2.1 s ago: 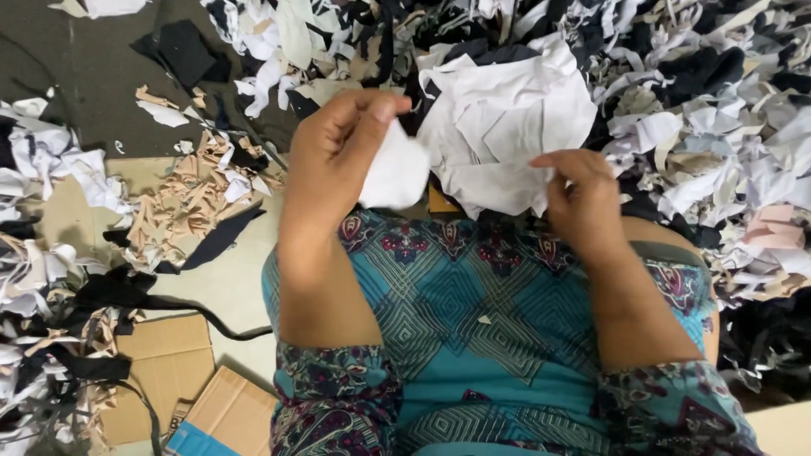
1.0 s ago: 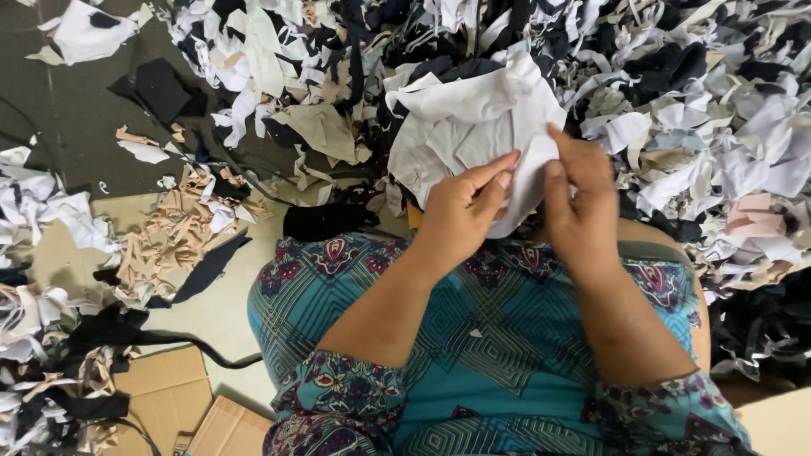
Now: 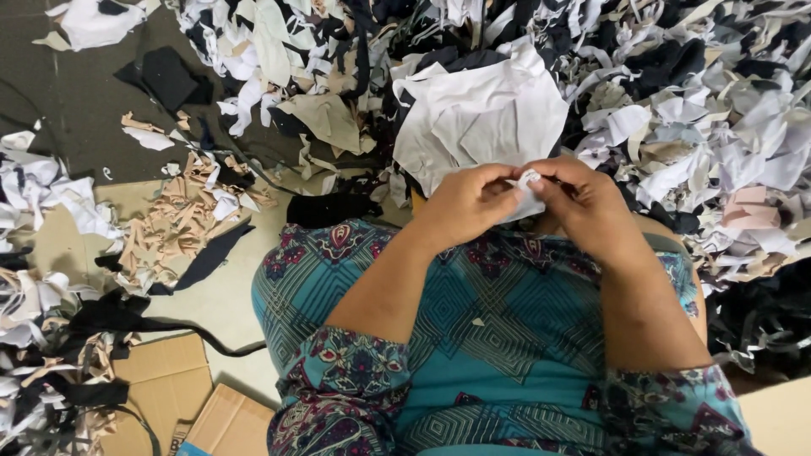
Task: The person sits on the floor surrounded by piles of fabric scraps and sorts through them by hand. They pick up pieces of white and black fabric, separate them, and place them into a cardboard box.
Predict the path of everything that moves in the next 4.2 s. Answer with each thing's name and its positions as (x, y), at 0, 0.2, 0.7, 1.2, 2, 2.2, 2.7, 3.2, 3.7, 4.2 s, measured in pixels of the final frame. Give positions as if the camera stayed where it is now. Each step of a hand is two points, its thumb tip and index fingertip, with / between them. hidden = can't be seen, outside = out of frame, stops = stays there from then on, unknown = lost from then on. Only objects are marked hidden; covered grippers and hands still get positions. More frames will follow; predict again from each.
layered white fabric piece: (523, 199) (522, 190) (513, 192) (465, 187) (288, 116) (286, 109) (410, 117) (451, 158) (250, 97) (284, 95)
white fabric scrap: hidden hidden hidden (630, 176) (442, 121) (421, 124) hidden hidden hidden hidden
white fabric scrap: hidden hidden hidden hidden hidden hidden hidden hidden (534, 29) (463, 50)
left hand: (519, 199)/(523, 177) (519, 178)/(515, 170) (513, 173)/(514, 171) (441, 135)/(445, 140) (235, 100)/(242, 95) (247, 97)/(257, 99) (388, 109)/(390, 102) (447, 124)/(447, 120) (224, 117)/(227, 112) (234, 104)/(243, 100)
right hand: (537, 184)/(545, 172) (530, 171)/(540, 160) (525, 174)/(532, 174) (680, 141)/(675, 141) (477, 69)/(460, 72) (437, 64)/(441, 66) (450, 126)/(437, 117) (461, 123)/(462, 122) (605, 7)/outside (540, 53)/(536, 52)

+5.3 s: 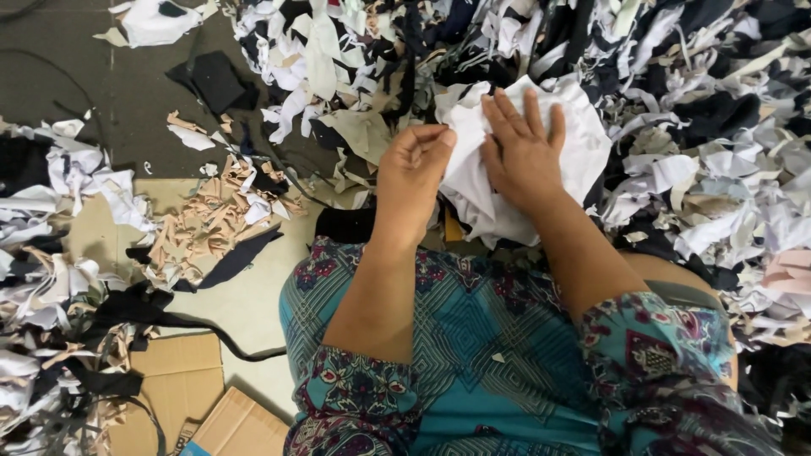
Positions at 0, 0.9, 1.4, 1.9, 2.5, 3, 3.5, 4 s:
layered white fabric piece: (463, 149) (489, 166) (500, 174) (326, 119) (396, 134) (416, 136) (428, 137) (477, 154)
white fabric scrap: hidden hidden hidden (703, 147) (588, 158) (589, 155) (589, 155) hidden
left hand: (451, 132)/(451, 131) (480, 141)/(478, 137) (497, 148)/(496, 142) (302, 134)/(303, 128) (350, 118)/(352, 113) (390, 119)/(391, 110) (405, 123)/(405, 114) (472, 143)/(470, 136)
right hand: (486, 137)/(484, 98) (538, 136)/(529, 147) (523, 143)/(516, 146) outside/(801, 93) (624, 95)/(626, 100) (584, 213)/(602, 215) (608, 205)/(618, 213) (498, 186)/(497, 143)

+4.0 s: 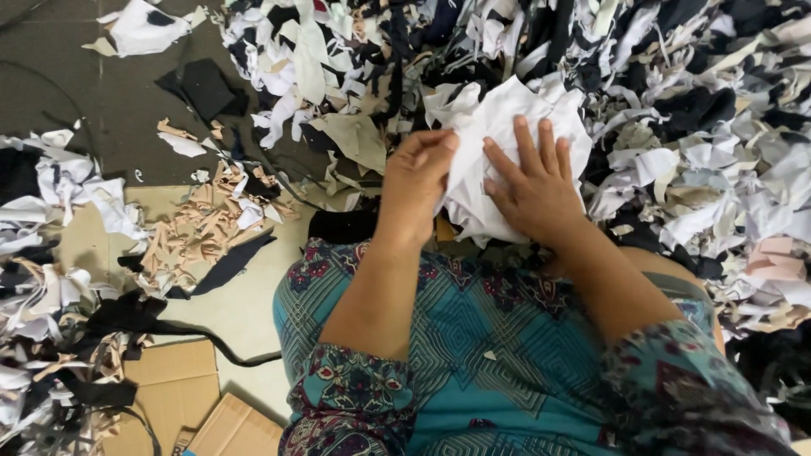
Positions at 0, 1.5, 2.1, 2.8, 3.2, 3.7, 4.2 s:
layered white fabric piece: (464, 152) (365, 142) (554, 153) (534, 156) (513, 153) stops
white fabric scrap: hidden (523, 155) (483, 132) hidden hidden hidden hidden
left hand: (457, 139)/(455, 133) (314, 113)/(316, 110) (527, 183)/(522, 136) (489, 169)/(500, 156) (513, 163)/(500, 121) (524, 181)/(519, 138) (551, 300)/(561, 266)
right hand: (485, 183)/(483, 140) (559, 104)/(546, 109) (565, 106)/(563, 103) (575, 89)/(576, 62) (503, 165)/(516, 116) (519, 180)/(534, 123) (785, 242)/(787, 212)

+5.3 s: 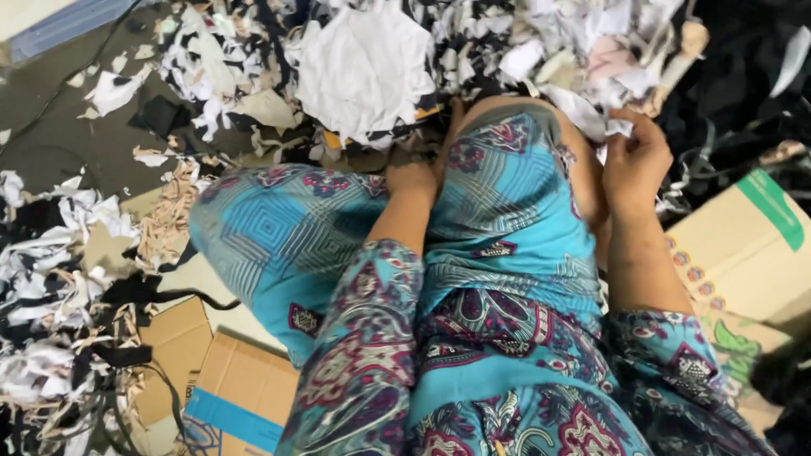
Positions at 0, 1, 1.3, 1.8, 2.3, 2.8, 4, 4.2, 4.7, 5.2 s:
bunch of narrow white fabric scraps: (585, 114) (535, 95) (558, 76) (465, 1) (355, 54) (294, 80) (333, 54) (332, 52) (332, 47) (221, 62)
left hand: (429, 169)/(424, 177) (460, 37)/(451, 61) (461, 84)/(466, 72) (428, 74)/(440, 65) (343, 37)/(370, 48) (249, 49)/(264, 41) (331, 49)/(334, 47) (326, 38)/(329, 41) (336, 47)/(329, 35) (245, 56)/(231, 35)
right hand: (623, 144)/(613, 115) (518, 123)/(520, 104) (540, 93)/(541, 79) outside (344, 5)/outside outside (339, 32)/(339, 41) (352, 29)/(352, 48) (345, 25)/(347, 37) outside

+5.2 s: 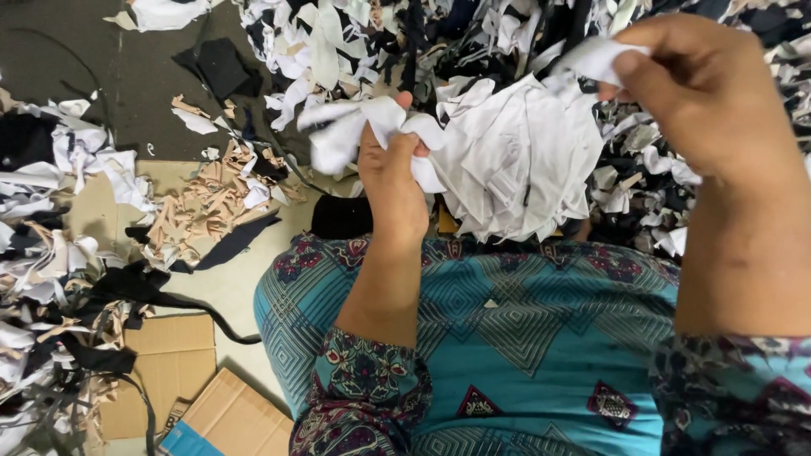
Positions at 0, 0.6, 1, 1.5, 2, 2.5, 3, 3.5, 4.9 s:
bunch of narrow white fabric scraps: (378, 129) (405, 127) (476, 136) (441, 147) (449, 154) (485, 153) (507, 157) (520, 161) (517, 183)
small white fabric scrap: (593, 61) (557, 98) hidden hidden hidden hidden hidden hidden hidden
small white fabric scrap: hidden hidden hidden (677, 96) (557, 183) (565, 135) hidden hidden hidden
left hand: (412, 136)/(405, 101) (435, 138)/(429, 113) (487, 156)/(493, 138) (435, 129)/(443, 106) (442, 134)/(450, 108) (488, 145)/(503, 122) (498, 167)/(501, 112) (505, 180)/(514, 139) (511, 170)/(507, 138)
right hand: (615, 63)/(598, 56) (569, 101)/(569, 70) (546, 137)/(539, 144) (698, 105)/(684, 88) (569, 188)/(569, 177) (562, 144)/(567, 131) (512, 181)/(519, 159) (563, 171)/(556, 171) (525, 173)/(526, 170)

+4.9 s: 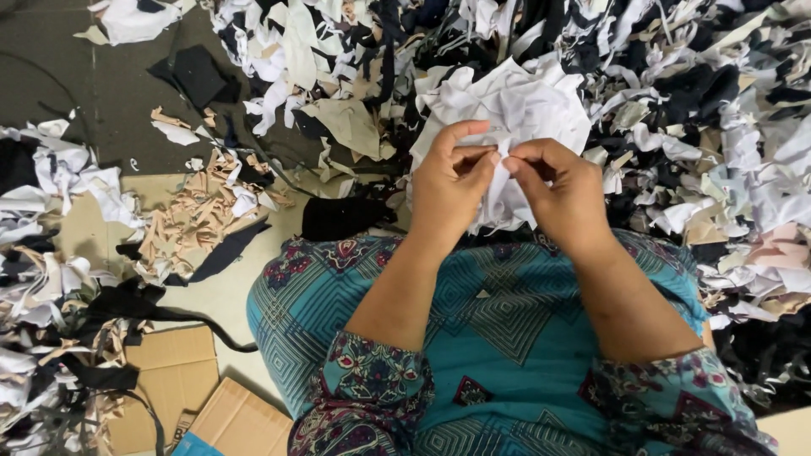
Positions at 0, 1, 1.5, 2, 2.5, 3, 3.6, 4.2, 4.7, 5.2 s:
bunch of narrow white fabric scraps: (499, 171) (412, 123) (494, 154) (455, 102) (457, 104) hidden hidden hidden hidden hidden
small white fabric scrap: hidden hidden hidden (616, 86) (530, 95) hidden hidden hidden hidden hidden
left hand: (492, 158)/(486, 125) (404, 121)/(386, 100) (476, 146)/(477, 135) (447, 107)/(444, 90) (420, 127)/(441, 92) (481, 144)/(485, 101) (525, 156)/(534, 119) (655, 171)/(702, 141) outside outside
right hand: (507, 160)/(509, 157) (485, 169)/(479, 166) (538, 147)/(534, 145) (640, 73)/(634, 64) (556, 78)/(531, 77) (492, 137)/(491, 96) (518, 163)/(554, 122) (754, 200)/(784, 165) (799, 237)/outside outside

